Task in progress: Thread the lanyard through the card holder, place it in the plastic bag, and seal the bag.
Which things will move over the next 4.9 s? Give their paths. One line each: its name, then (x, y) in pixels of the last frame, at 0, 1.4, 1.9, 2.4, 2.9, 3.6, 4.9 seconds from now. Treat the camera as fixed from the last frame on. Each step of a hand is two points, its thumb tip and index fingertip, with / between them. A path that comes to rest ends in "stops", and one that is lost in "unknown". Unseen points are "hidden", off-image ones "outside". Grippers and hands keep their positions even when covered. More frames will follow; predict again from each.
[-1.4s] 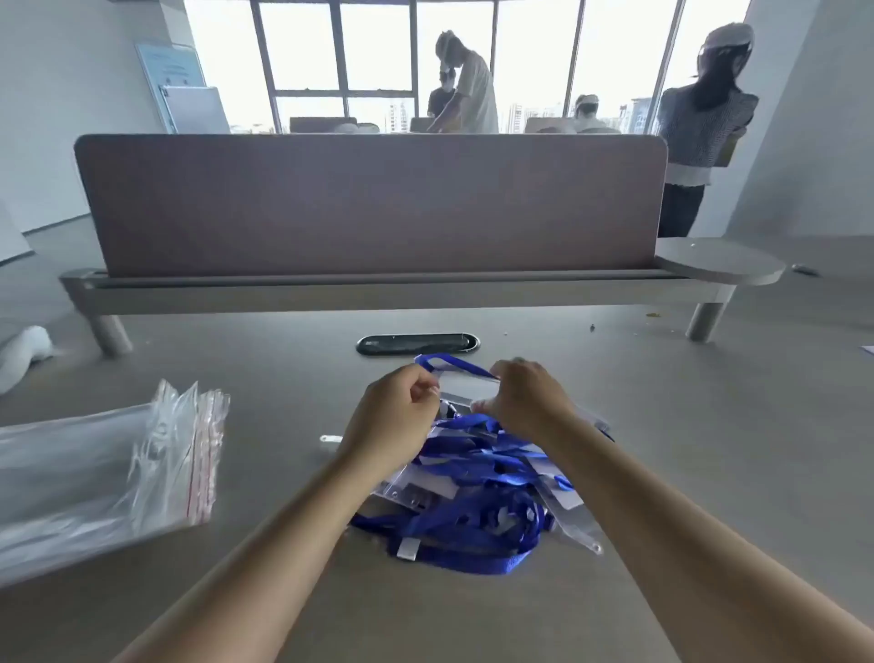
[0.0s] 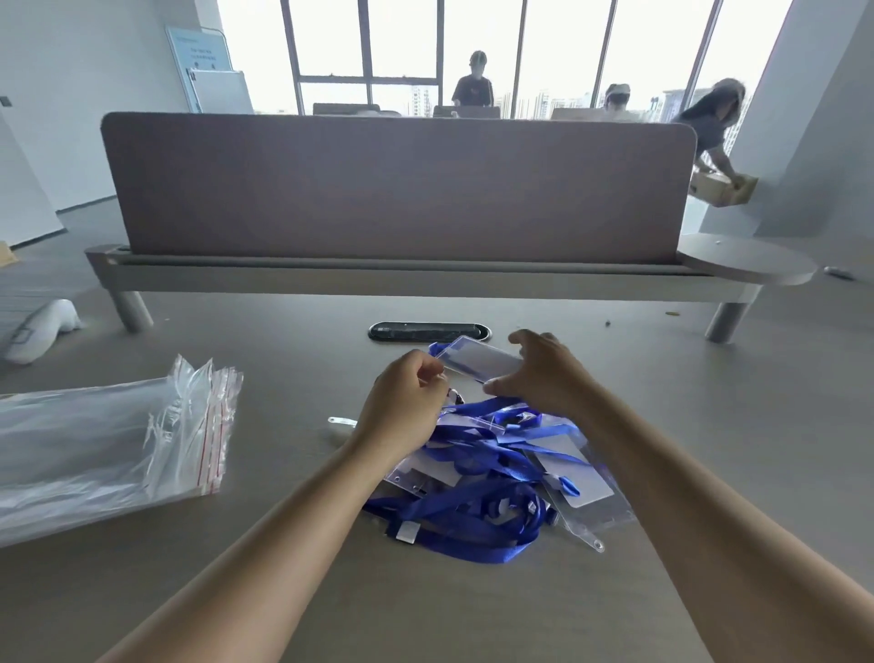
clear card holder: (478, 361) (372, 373) (390, 336) (426, 422) (353, 352) (306, 344) (290, 407)
blue lanyard: (471, 410) (446, 385) (446, 420) (396, 474) (348, 437) (306, 453) (251, 474)
left hand: (438, 371)/(445, 367) (353, 371)/(352, 355) (353, 343)/(375, 319) (405, 384)/(407, 396) (320, 339)/(319, 349) (274, 352)/(277, 364) (226, 379)/(222, 396)
right hand: (484, 386)/(511, 336) (474, 375)/(479, 390) (482, 370)/(458, 381) (410, 362)/(417, 347) (396, 387)/(450, 437) (395, 460)/(393, 462) (320, 523)/(308, 533)

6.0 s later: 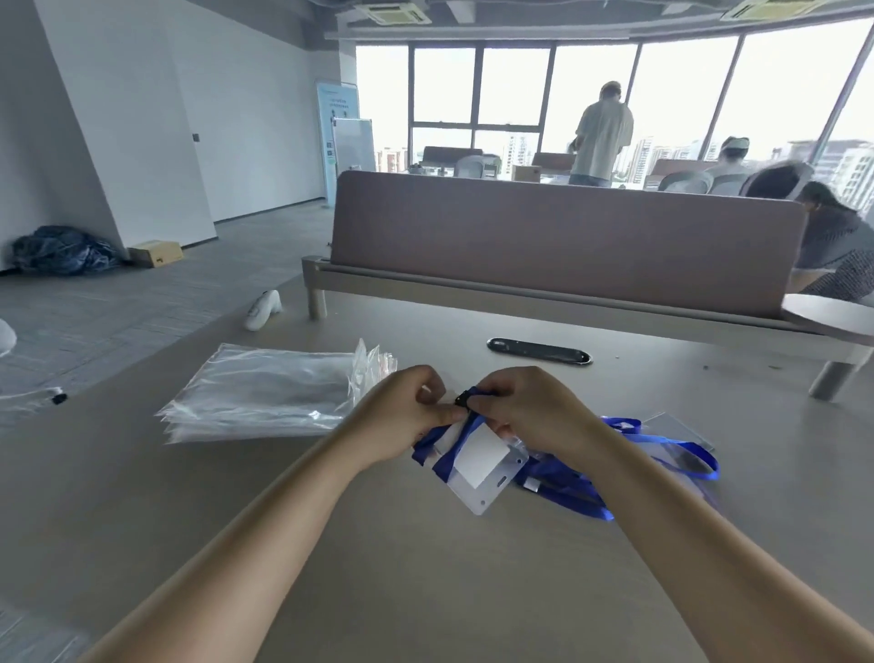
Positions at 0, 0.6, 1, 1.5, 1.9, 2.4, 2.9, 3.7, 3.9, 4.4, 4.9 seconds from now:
clear card holder: (478, 462) (401, 419) (412, 410) (425, 408) (467, 444) (472, 444) (462, 444) (431, 441) (421, 444) (415, 471) (407, 441)
blue lanyard: (451, 440) (376, 406) (390, 397) (409, 393) (449, 428) (461, 426) (461, 424) (432, 457) (422, 460) (418, 461) (390, 455)
clear zip plastic bag: (280, 388) (280, 388) (284, 382) (296, 398) (322, 423) (357, 449) (369, 444) (369, 441) (369, 438) (371, 453) (405, 424)
left hand: (466, 407)/(440, 403) (342, 357)/(348, 375) (352, 382)/(356, 393) (359, 402)/(376, 406) (407, 426)/(404, 405) (427, 439)/(434, 431) (433, 435)/(439, 431) (415, 428)/(434, 423) (408, 425)/(428, 417) (418, 489)/(406, 471) (347, 414)/(347, 424)
right hand: (472, 398)/(469, 412) (400, 367)/(409, 387) (413, 367)/(416, 379) (441, 364)/(445, 380) (484, 397)/(487, 410) (499, 406)/(496, 421) (485, 416)/(482, 428) (446, 446)/(428, 445) (470, 411)/(463, 389) (473, 448)/(449, 436) (485, 413)/(465, 419)

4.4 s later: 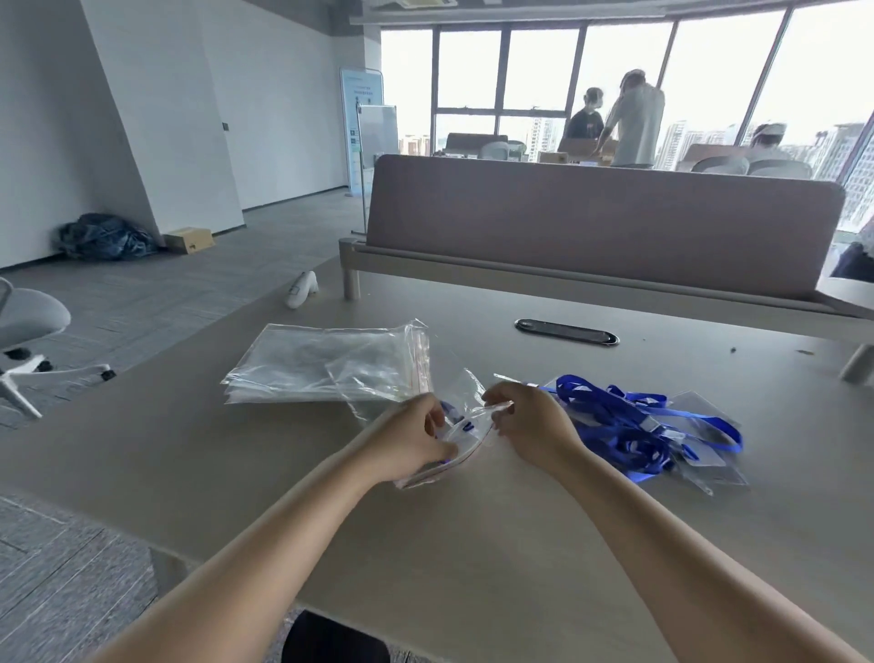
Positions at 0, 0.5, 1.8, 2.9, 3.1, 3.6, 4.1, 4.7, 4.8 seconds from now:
clear card holder: (451, 432) (447, 401) (438, 412) (432, 425) stops
blue lanyard: (453, 424) (431, 414) (421, 417) (416, 429) stops
clear zip plastic bag: (410, 417) (442, 390) (430, 399) (424, 416) (425, 418) (427, 418) (432, 420) stops
left hand: (454, 446)/(443, 431) (392, 376)/(393, 385) (385, 371)/(389, 375) (378, 382)/(384, 393) (380, 384)/(387, 394) (373, 385)/(380, 397) (384, 393)/(393, 401) (388, 389)/(397, 400) (381, 385)/(391, 399)
right hand: (504, 414)/(482, 403) (518, 378)/(500, 383) (443, 377)/(444, 360) (404, 381)/(402, 385) (399, 382)/(398, 387) (403, 386)/(406, 390) (406, 389)/(408, 393) (416, 388)/(416, 392) (432, 385)/(431, 390)

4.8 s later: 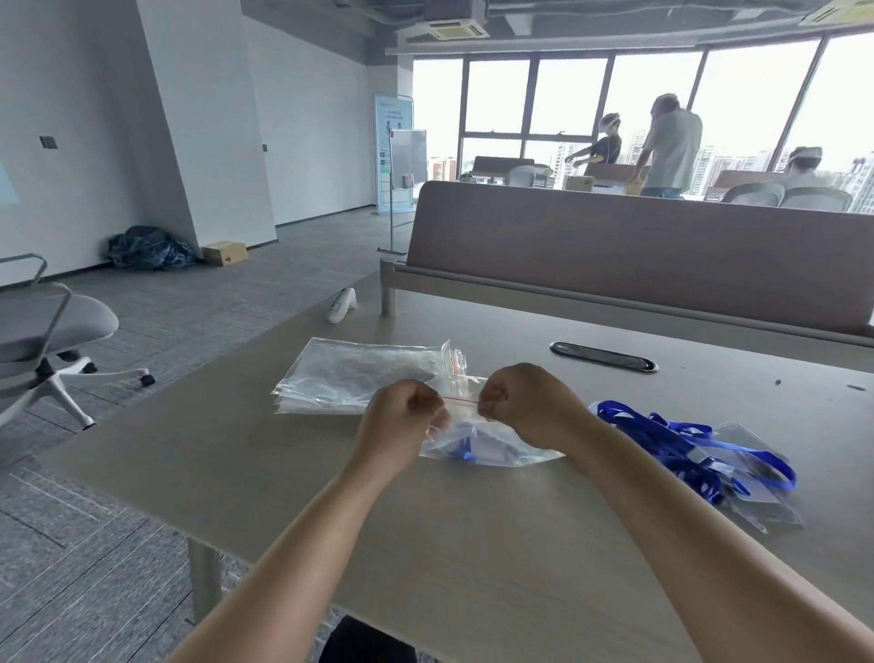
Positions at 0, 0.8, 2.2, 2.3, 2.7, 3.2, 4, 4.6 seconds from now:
clear card holder: (486, 446) (489, 450) (497, 438) (499, 439) (510, 437) (574, 431) outside outside
blue lanyard: (466, 448) (464, 453) (472, 452) (472, 452) (483, 436) (533, 430) outside outside
clear zip plastic bag: (485, 435) (492, 433) (504, 421) (508, 422) (500, 398) (580, 351) outside outside
left hand: (433, 404)/(442, 418) (462, 404)/(466, 401) (495, 390)/(498, 399) (497, 387)/(498, 394) (449, 349)/(447, 351) (507, 246)/(516, 251) outside outside
right hand: (482, 405)/(480, 410) (514, 409)/(507, 418) (552, 401)/(545, 407) (554, 394)/(548, 402) (575, 337)/(568, 341) (688, 253)/(687, 258) outside outside

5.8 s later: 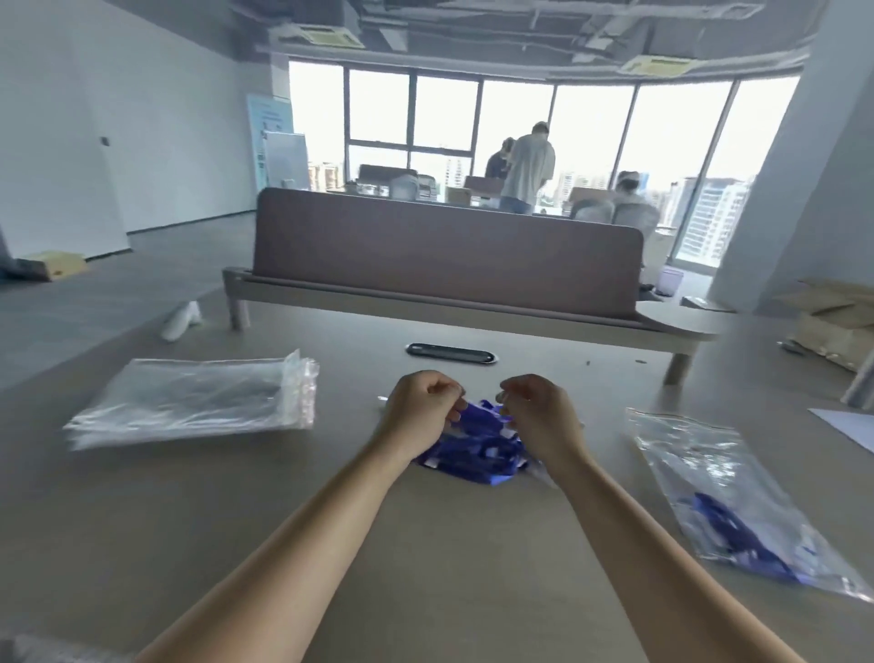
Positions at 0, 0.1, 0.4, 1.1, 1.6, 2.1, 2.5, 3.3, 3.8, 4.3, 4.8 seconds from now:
clear card holder: hidden hidden (552, 427) (552, 427) (559, 444) (558, 433) (553, 424) (508, 379) (462, 320) (410, 312) (360, 293)
blue lanyard: hidden hidden (545, 422) (545, 422) (548, 424) (554, 416) (547, 403) (501, 379) (442, 334) (393, 335) (358, 355)
left hand: (450, 388)/(464, 400) (423, 388)/(436, 398) (414, 386)/(428, 396) (522, 376)/(532, 386) (528, 385)/(537, 394) (530, 397)/(540, 407) (529, 385)/(533, 393) (501, 362)/(493, 368) (451, 301)/(451, 315) (398, 296)/(403, 308) (365, 272)/(365, 285)
right hand: (510, 401)/(498, 403) (491, 406)/(487, 412) (479, 394)/(467, 395) (564, 399)/(562, 409) (537, 439)/(541, 419) (551, 427)/(562, 417) (559, 395)/(553, 387) (539, 345)/(536, 351) (493, 289)/(499, 284) (475, 281)/(473, 275) (433, 231)/(426, 227)

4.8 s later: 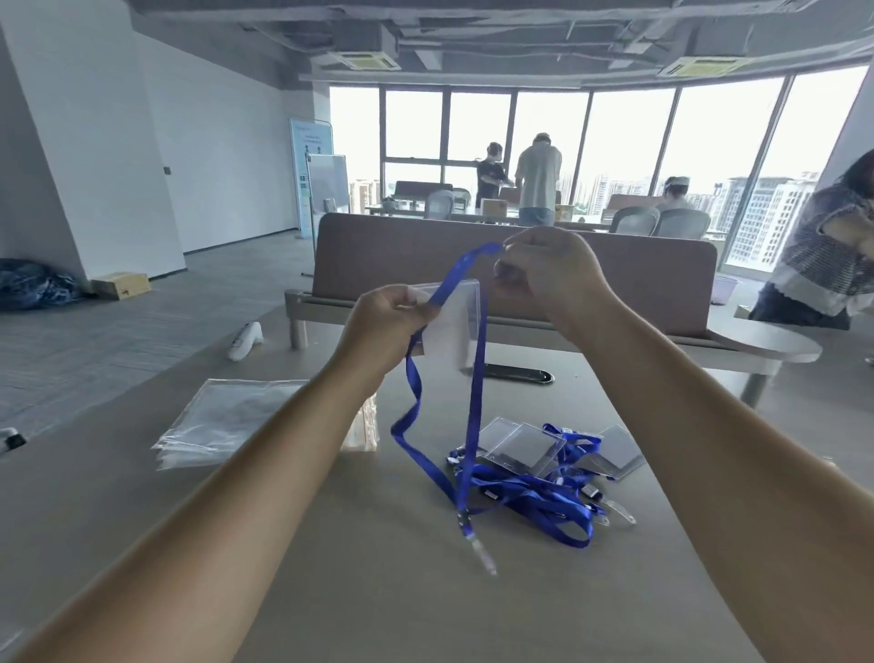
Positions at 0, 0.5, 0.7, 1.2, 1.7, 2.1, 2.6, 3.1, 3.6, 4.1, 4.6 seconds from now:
clear card holder: (445, 325) (429, 359) (422, 364) (444, 405) (459, 414) (460, 421) (416, 380) (399, 363) (418, 468) (390, 399) (376, 383)
blue lanyard: (448, 390) (449, 433) (444, 435) (457, 453) (453, 457) (450, 463) (432, 444) (421, 417) (436, 436) (399, 396) (376, 382)
left hand: (439, 300)/(438, 313) (411, 338)/(418, 338) (408, 341)/(406, 356) (427, 406)/(429, 392) (444, 388)/(451, 394) (453, 393)/(453, 394) (410, 360)/(410, 365) (394, 346)/(390, 341) (414, 435)/(415, 427) (381, 377)/(382, 380) (356, 372)/(352, 370)
right hand: (508, 258)/(502, 255) (468, 312)/(465, 313) (468, 328)/(471, 331) (464, 369)/(465, 370) (455, 372)/(449, 372) (452, 368)/(443, 369) (459, 353)/(473, 358) (419, 436)/(416, 440) (439, 406)/(438, 399) (423, 426)/(420, 423) (424, 419)/(418, 416)

